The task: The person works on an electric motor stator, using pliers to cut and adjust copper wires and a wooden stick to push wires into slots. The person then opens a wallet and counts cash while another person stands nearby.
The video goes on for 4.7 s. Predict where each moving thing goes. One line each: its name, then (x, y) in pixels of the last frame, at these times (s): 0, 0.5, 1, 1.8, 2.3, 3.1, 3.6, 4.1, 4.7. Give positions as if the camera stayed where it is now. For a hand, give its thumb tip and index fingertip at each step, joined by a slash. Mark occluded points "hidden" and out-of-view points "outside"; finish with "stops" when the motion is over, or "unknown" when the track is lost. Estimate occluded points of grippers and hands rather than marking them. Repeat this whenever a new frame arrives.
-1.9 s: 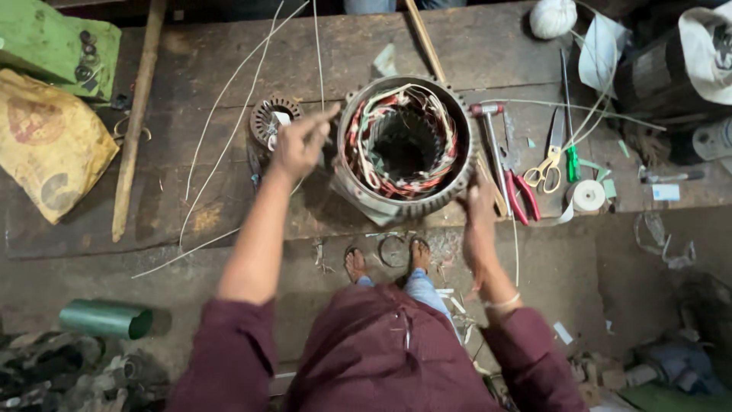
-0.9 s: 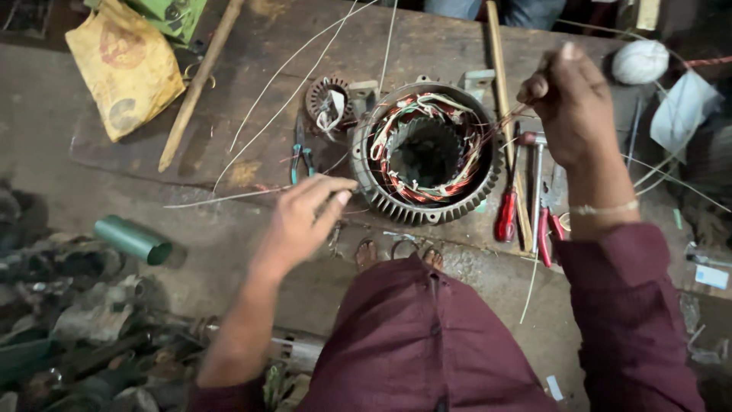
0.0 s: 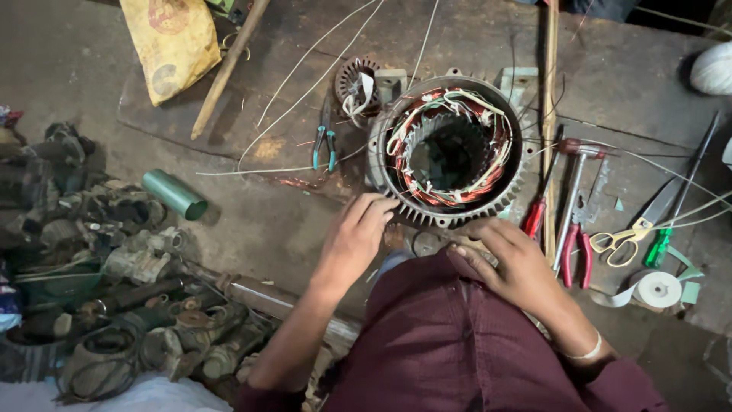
left hand: (391, 215)/(394, 202) (376, 172)/(371, 165) (343, 181)/(346, 176) (328, 196)/(336, 184) (321, 216)/(332, 202) (310, 180)/(305, 176) (366, 217)/(370, 197) (381, 207)/(374, 198) (346, 268)/(349, 253)
right hand: (460, 254)/(464, 234) (448, 243)/(443, 211) (443, 231)/(447, 209) (387, 221)/(377, 191) (380, 228)/(371, 200) (395, 247)/(379, 212) (404, 239)/(395, 206) (408, 238)/(394, 208) (402, 241)/(400, 216)

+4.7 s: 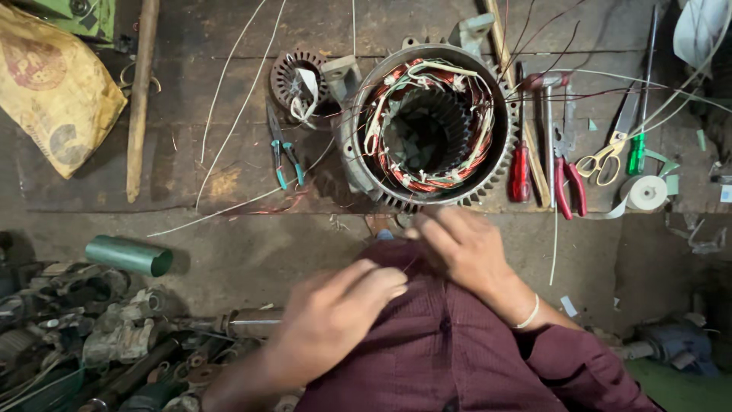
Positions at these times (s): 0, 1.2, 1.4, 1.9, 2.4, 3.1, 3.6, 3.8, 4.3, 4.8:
left hand: (392, 301)/(391, 285) (405, 178)/(406, 171) (406, 175)/(406, 170) (433, 186)/(420, 165) (492, 190)/(485, 169) (445, 168)/(465, 129) (459, 153)/(453, 136) (448, 167)/(459, 140) (454, 158)/(447, 151) (451, 163)/(453, 152)
right hand: (425, 240)/(417, 216) (437, 232)/(441, 182) (461, 226)/(465, 178) (484, 197)/(480, 164) (502, 172)/(497, 157) (463, 159)/(452, 155) (495, 187)/(496, 172) (491, 169)/(481, 166) (494, 170)/(482, 169) (517, 171)/(499, 169)

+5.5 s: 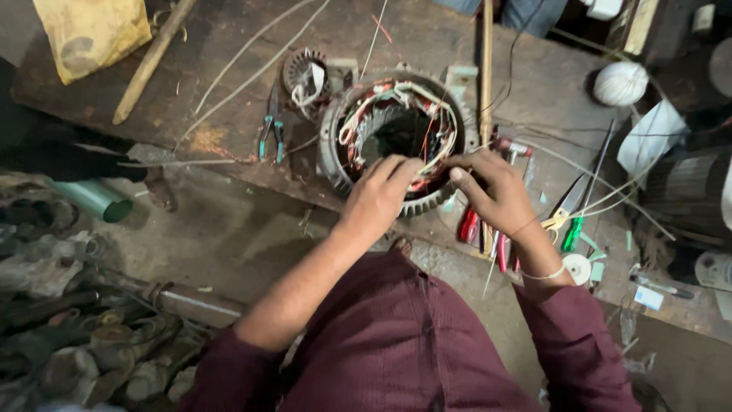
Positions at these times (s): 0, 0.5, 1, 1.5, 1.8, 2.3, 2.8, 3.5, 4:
left hand: (404, 180)/(420, 163) (413, 176)/(419, 166) (415, 187)/(424, 177) (410, 181)/(423, 169) (400, 196)/(420, 173) (363, 181)/(352, 157) (361, 154)/(367, 151) (366, 173)/(372, 170) (356, 270)/(330, 246)
right hand: (454, 173)/(451, 160) (576, 293)/(561, 293) (483, 180)/(478, 153) (467, 165)/(458, 140) (540, 236)/(535, 235) (500, 321)/(496, 325) (487, 347)/(482, 352) (486, 339)/(481, 344) (520, 393)/(516, 402)

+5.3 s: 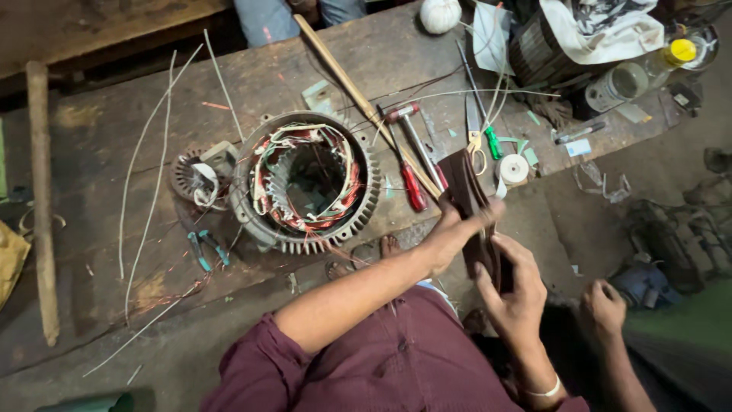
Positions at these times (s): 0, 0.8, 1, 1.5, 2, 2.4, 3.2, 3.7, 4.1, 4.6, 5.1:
brown leather wallet: (475, 215) (471, 207) (469, 206) (464, 208) (463, 209) (460, 209) stops
folded yellow banknote: hidden (484, 225) (481, 225) (480, 223) (510, 224) (507, 223) (508, 215) (532, 218) (587, 176) (571, 199) (617, 192)
folded yellow banknotes: hidden hidden hidden hidden hidden hidden (482, 231) (469, 226) (466, 230) stops
left hand: (491, 206)/(464, 193) (472, 230)/(456, 179) (466, 229)/(454, 183) (466, 229)/(450, 187) (465, 225)/(456, 190) (464, 222)/(451, 184) (465, 213)/(451, 180) (464, 211)/(466, 192) (460, 214)/(461, 193) stops
right hand: (477, 266)/(498, 240) (491, 244)/(510, 239) (496, 240)/(507, 235) (492, 246)/(512, 228) (528, 239)/(525, 225) (523, 236)/(529, 217) (521, 229)/(521, 228) (539, 225)/(550, 216) (604, 191)/(596, 188) (576, 212)/(580, 205) (610, 212)/(618, 205)

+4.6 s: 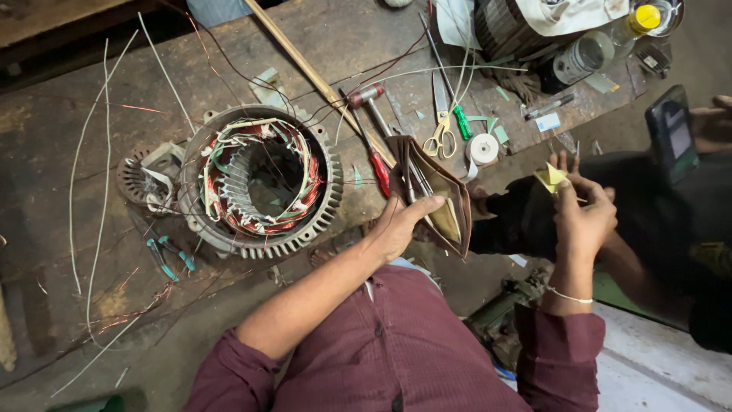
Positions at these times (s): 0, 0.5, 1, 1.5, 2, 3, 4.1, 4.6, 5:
folded yellow banknote: (551, 179) (598, 171) (552, 180) stops
folded yellow banknotes: (445, 217) (448, 219) (450, 221) (461, 218) (487, 229) (547, 200) (500, 211) (504, 203) (500, 204)
left hand: (439, 201)/(431, 171) (443, 202)/(435, 174) (442, 204)/(447, 191) (436, 208)/(438, 182) (435, 207)/(440, 205) (433, 206)/(427, 195) (440, 224)/(432, 170) (429, 224)/(433, 200) (441, 224)/(435, 180)
right hand: (558, 185)/(562, 178) (592, 185)/(600, 176) (509, 211)/(530, 201) (481, 214)/(491, 207) (508, 208)/(502, 218) (567, 199)/(567, 199) (484, 220)/(490, 210) (489, 215)/(495, 205) (483, 215)/(490, 205)

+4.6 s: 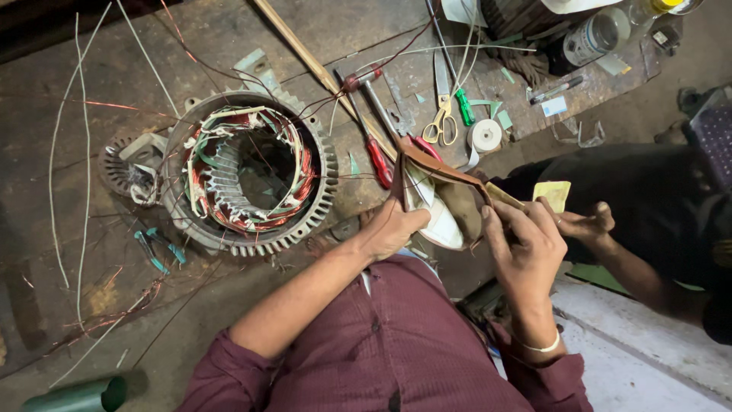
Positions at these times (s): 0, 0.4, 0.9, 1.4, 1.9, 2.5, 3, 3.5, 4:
brown leather wallet: (440, 195) (437, 194) (424, 191) (424, 191) (424, 194) (426, 197) (415, 194) (420, 188) (423, 190)
folded yellow banknote: (551, 196) (551, 196) (551, 196) (551, 196) (551, 196) (537, 201) hidden (471, 247) (459, 234)
folded yellow banknotes: (504, 198) (500, 199) (532, 198) (600, 196) (565, 189) (529, 203) (576, 211) (473, 228) (454, 212)
left hand: (426, 216)/(430, 190) (438, 218)/(432, 170) (436, 207)/(425, 169) (437, 206)/(421, 160) (438, 208)/(427, 172) (430, 199)/(434, 188) (413, 192)/(424, 198) (426, 192)/(429, 190) (425, 196)/(416, 171)
right hand: (488, 210)/(495, 200) (482, 210)/(490, 200) (550, 206)/(569, 189) (609, 206)/(632, 191) (567, 191)/(576, 175) (536, 205)/(548, 189) (557, 228)/(567, 213) (477, 235)/(480, 212) (462, 216)/(471, 198)

